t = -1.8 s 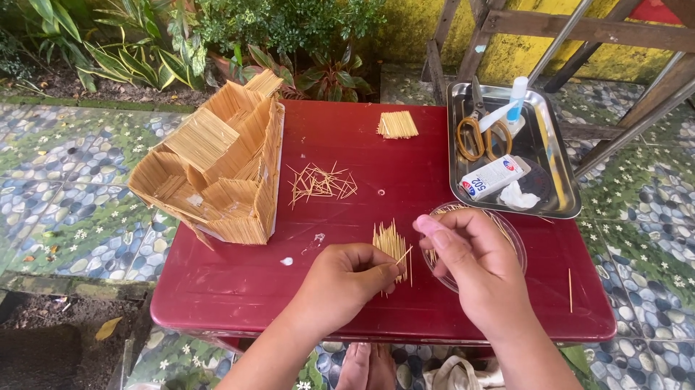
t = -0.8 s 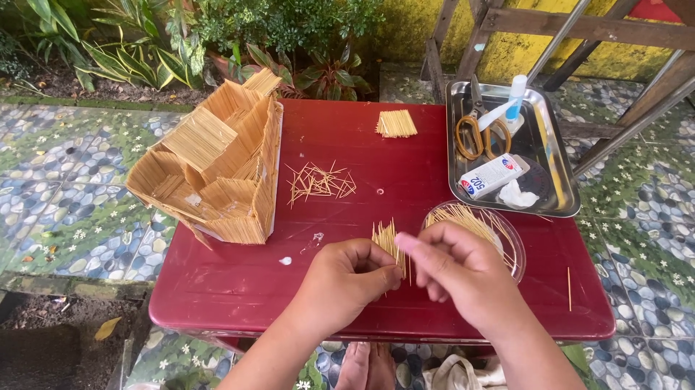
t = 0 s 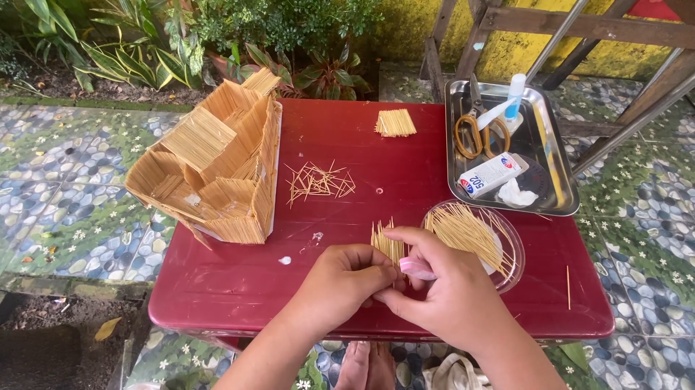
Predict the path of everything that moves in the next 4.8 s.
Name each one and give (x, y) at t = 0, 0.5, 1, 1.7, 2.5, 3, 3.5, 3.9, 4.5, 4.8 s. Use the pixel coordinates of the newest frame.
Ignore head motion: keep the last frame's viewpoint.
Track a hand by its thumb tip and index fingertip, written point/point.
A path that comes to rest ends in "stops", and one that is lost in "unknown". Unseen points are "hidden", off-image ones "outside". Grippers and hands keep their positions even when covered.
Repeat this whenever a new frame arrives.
small pink nail file: (417, 268) (416, 268) (414, 267) (417, 265) (422, 264) (424, 261) (442, 249) (485, 239) (487, 236) (477, 235)
thin wooden toothpick: hidden hidden hidden (391, 268) (394, 262) (324, 203) (317, 202) stops
left hand: (394, 270)/(395, 279) (393, 275)/(396, 282) (395, 274)/(396, 283) (387, 268)/(390, 275) (380, 261)/(384, 266) (319, 214)/(322, 210) (352, 235)/(364, 221) (356, 242)/(369, 228) (358, 243)/(371, 230) (364, 241)/(378, 232)
right hand: (383, 297)/(384, 238) (382, 302)/(387, 236) (381, 303)/(385, 238) (386, 297)/(395, 244) (398, 270)/(406, 260) (404, 262)/(405, 250) (427, 255)/(425, 243) (468, 247)/(484, 258) (478, 231)/(500, 270) (455, 230)/(454, 253)

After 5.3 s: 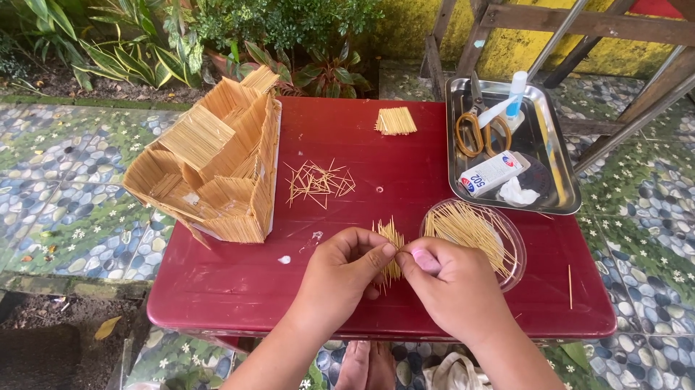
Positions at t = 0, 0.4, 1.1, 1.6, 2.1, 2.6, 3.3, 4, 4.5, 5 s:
small pink nail file: (426, 260) (424, 262) (415, 252) (412, 253) (412, 254) (417, 245) (421, 260) (419, 264) stops
right hand: (403, 259)/(411, 279) (401, 261)/(401, 276) (406, 252)/(410, 263) (394, 254)/(398, 263) (393, 254)/(399, 265) (401, 247)/(404, 252) (400, 265)/(404, 267) (393, 268)/(398, 266) (401, 268)/(399, 269) (401, 268)/(400, 270)

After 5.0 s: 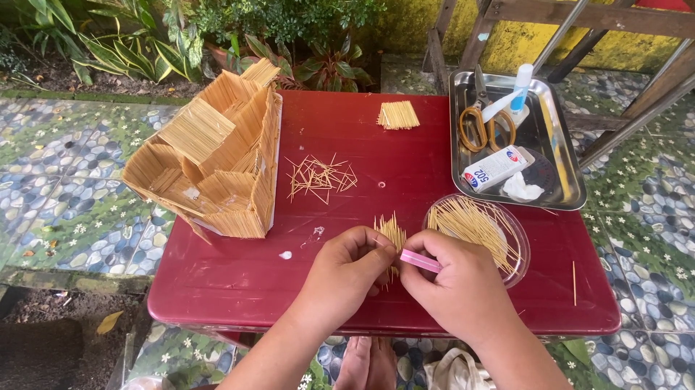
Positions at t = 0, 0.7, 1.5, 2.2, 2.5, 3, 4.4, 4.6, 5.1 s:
small pink nail file: (421, 261) (423, 259) (423, 259) (426, 255) (429, 243) (422, 238) (441, 225) (429, 234) (427, 236)
right hand: (404, 264)/(403, 266) (404, 263)/(403, 263) (404, 262)/(402, 259) (407, 257)/(406, 241) (413, 249)/(416, 245) (405, 235)/(411, 255) (425, 226)/(426, 231) (415, 236)/(416, 239) (410, 238)/(414, 245)

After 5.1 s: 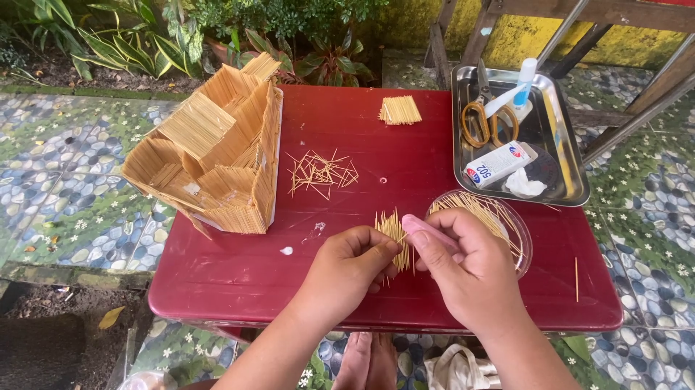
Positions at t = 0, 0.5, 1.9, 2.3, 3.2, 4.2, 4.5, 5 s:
small pink nail file: (429, 232) (429, 231) (416, 246) stops
thin wooden toothpick: (400, 239) (400, 239) (383, 244) stops
right hand: (412, 234)/(416, 241) (412, 232)/(418, 241) (398, 249)/(405, 254) (400, 247)/(407, 251) (401, 247)/(407, 249) stops

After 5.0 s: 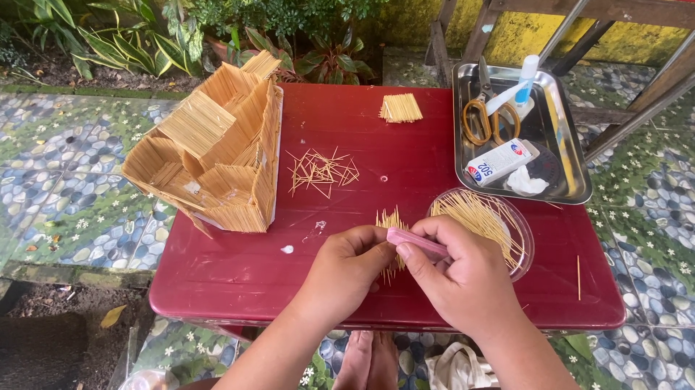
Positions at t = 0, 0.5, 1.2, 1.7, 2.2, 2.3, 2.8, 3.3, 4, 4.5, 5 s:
small pink nail file: (417, 242) (417, 242) (417, 243) (418, 243) (420, 243) (420, 243) (427, 236) (433, 229) (441, 227) (436, 235) (429, 241)
thin wooden toothpick: (386, 242) (387, 243) (387, 244) (388, 244) (392, 243) (393, 243) (404, 244) (408, 238) (404, 232) (403, 236) (377, 248)
right hand: (401, 247)/(405, 244) (401, 247)/(406, 246) (400, 247)/(405, 245) (401, 247)/(406, 245) (401, 245)/(407, 251) (401, 244)/(410, 256) (408, 235)/(422, 256) (418, 230)/(422, 243) (431, 229)/(431, 228) (423, 237)/(420, 227) (410, 242)/(419, 250)

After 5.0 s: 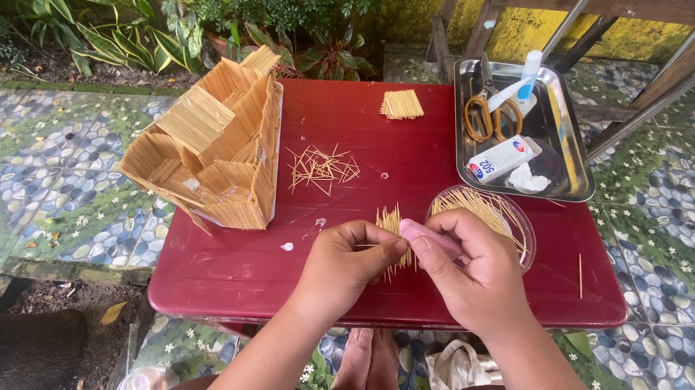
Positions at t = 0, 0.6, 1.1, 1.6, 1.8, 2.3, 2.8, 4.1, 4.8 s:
small pink nail file: (430, 237) (418, 244) (421, 241) (424, 240) (444, 221) (438, 225) (431, 229) (435, 246) (448, 238)
thin wooden toothpick: (377, 245) (386, 238) (395, 247) (402, 247) (406, 233) (388, 219) (390, 224) (396, 248) hidden
left hand: (403, 245)/(398, 249) (399, 238)/(405, 237) (410, 250)/(416, 242) (410, 250)/(411, 249) (407, 250)/(408, 245) (391, 232)/(399, 231) (389, 235)/(401, 235) (390, 255)/(407, 262) (344, 273)/(368, 272)
right hand: (411, 239)/(420, 246) (398, 245)/(415, 266) (401, 240)/(419, 263) (405, 239)/(416, 259) (429, 221)/(432, 230) (423, 226)/(430, 234) (414, 229)/(426, 242) (406, 248)/(403, 240) (420, 237)/(420, 237)

